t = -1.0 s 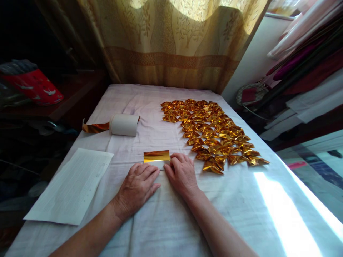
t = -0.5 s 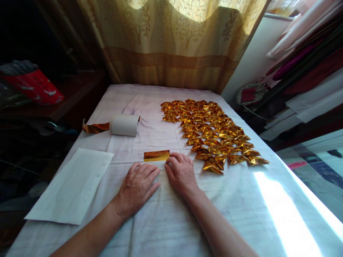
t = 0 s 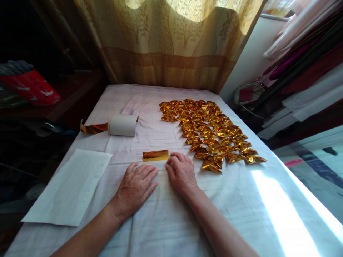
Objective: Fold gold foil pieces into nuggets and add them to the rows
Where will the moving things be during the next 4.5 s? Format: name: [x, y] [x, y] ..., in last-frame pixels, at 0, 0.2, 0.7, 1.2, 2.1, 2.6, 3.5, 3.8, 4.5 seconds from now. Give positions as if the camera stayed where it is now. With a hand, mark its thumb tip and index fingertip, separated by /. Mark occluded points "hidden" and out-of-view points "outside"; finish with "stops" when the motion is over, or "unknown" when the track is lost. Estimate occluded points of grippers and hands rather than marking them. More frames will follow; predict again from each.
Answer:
gold foil piece with white backing: [155, 159] [156, 160] [156, 160] [156, 160] [156, 161] [156, 162] [155, 166] [158, 171] [156, 167]
left hand: [156, 180]/[159, 172] [152, 179]/[155, 172] [146, 180]/[149, 172] [158, 182]/[159, 172] [143, 173]/[144, 161] [142, 172]/[142, 170] [139, 169]/[136, 165] [143, 171]/[143, 161] [152, 183]/[153, 166]
right hand: [168, 164]/[167, 164] [171, 164]/[168, 164] [170, 164]/[168, 164] [171, 164]/[168, 164] [167, 168]/[167, 162] [167, 170]/[166, 164] [171, 167]/[169, 172] [169, 162]/[170, 168] [169, 179]/[166, 171]

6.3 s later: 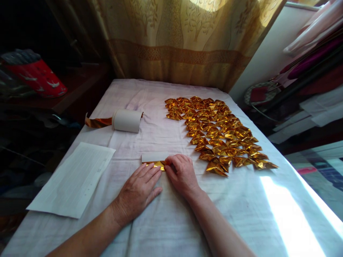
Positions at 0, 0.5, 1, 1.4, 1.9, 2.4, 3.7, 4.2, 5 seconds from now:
gold foil piece with white backing: [155, 161] [155, 161] [155, 162] [156, 161] [156, 163] [154, 164] [162, 162] [162, 160] [162, 159]
left hand: [160, 188]/[163, 172] [159, 187]/[163, 172] [159, 187]/[162, 172] [150, 186]/[155, 173] [139, 187]/[144, 175] [139, 185]/[145, 175] [154, 172]/[155, 168] [155, 171]/[154, 167] [156, 168]/[153, 170]
right hand: [168, 165]/[166, 165] [166, 165]/[165, 165] [167, 167]/[166, 166] [169, 167]/[166, 167] [171, 165]/[167, 165] [152, 190]/[151, 168] [162, 173]/[158, 170] [161, 171]/[158, 169] [163, 166]/[164, 169]

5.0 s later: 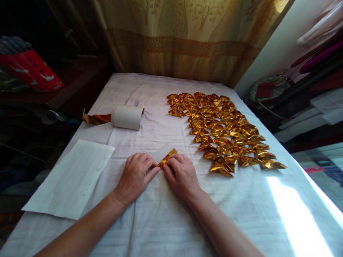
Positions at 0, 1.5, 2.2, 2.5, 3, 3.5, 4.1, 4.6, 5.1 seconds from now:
left hand: [158, 167]/[154, 169] [154, 165]/[154, 165] [158, 169]/[163, 165] [160, 168]/[161, 165] [152, 163]/[156, 160] [158, 178]/[162, 170] [159, 182]/[164, 170] stops
right hand: [165, 165]/[166, 168] [165, 165]/[165, 167] [179, 164]/[168, 157] [176, 166]/[167, 159] [171, 164]/[166, 164] [170, 172]/[166, 170] [169, 163]/[171, 166] stops

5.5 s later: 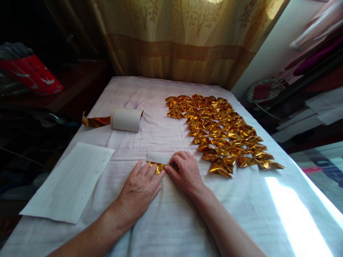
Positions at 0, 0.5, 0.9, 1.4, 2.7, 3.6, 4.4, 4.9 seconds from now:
left hand: [159, 185]/[164, 172] [157, 187]/[163, 175] [154, 176]/[159, 172] [154, 173]/[155, 168] [153, 166]/[153, 162] [152, 167]/[155, 165] [164, 183]/[165, 165] [157, 171]/[160, 164]
right hand: [166, 165]/[170, 167] [171, 164]/[169, 165] [169, 166]/[166, 168] [164, 177]/[165, 170] [168, 161]/[171, 163] [166, 174]/[166, 157] [166, 176]/[167, 157] [169, 173]/[166, 160]

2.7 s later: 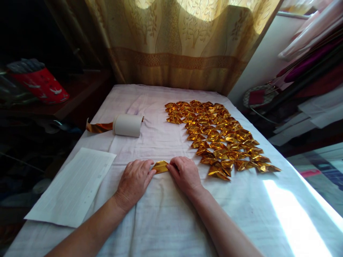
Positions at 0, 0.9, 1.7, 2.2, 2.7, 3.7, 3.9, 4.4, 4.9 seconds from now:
gold foil piece with white backing: [160, 167] [162, 166] [165, 167] [163, 169] [167, 174] [162, 171] stops
left hand: [153, 169]/[153, 165] [153, 170]/[156, 168] [164, 186]/[165, 168] [158, 174]/[160, 167] [160, 174]/[163, 172] [158, 175]/[159, 177] [157, 177]/[157, 178] [157, 184]/[156, 182] [160, 185]/[157, 186]
right hand: [168, 164]/[171, 167] [167, 177]/[166, 160] [166, 179]/[167, 161] [169, 177]/[166, 163] [173, 174]/[172, 175] [167, 181]/[166, 183] [163, 187]/[162, 189] [165, 181]/[165, 183] [165, 179]/[165, 183]

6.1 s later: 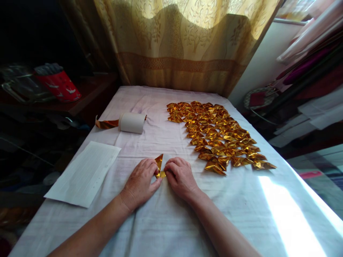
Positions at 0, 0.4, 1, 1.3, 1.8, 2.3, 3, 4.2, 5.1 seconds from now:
left hand: [158, 177]/[157, 177] [150, 175]/[154, 176] [152, 171]/[157, 170] [158, 175]/[159, 169] [160, 178]/[165, 171] [160, 181]/[167, 170] [160, 180]/[166, 170] [152, 175]/[157, 177] [150, 170]/[151, 166]
right hand: [168, 171]/[165, 172] [178, 169]/[170, 161] [176, 169]/[167, 163] [171, 169]/[166, 169] [168, 168]/[167, 168] [168, 165]/[170, 167] [167, 166]/[166, 164] [167, 165]/[165, 166] [162, 175]/[161, 168]

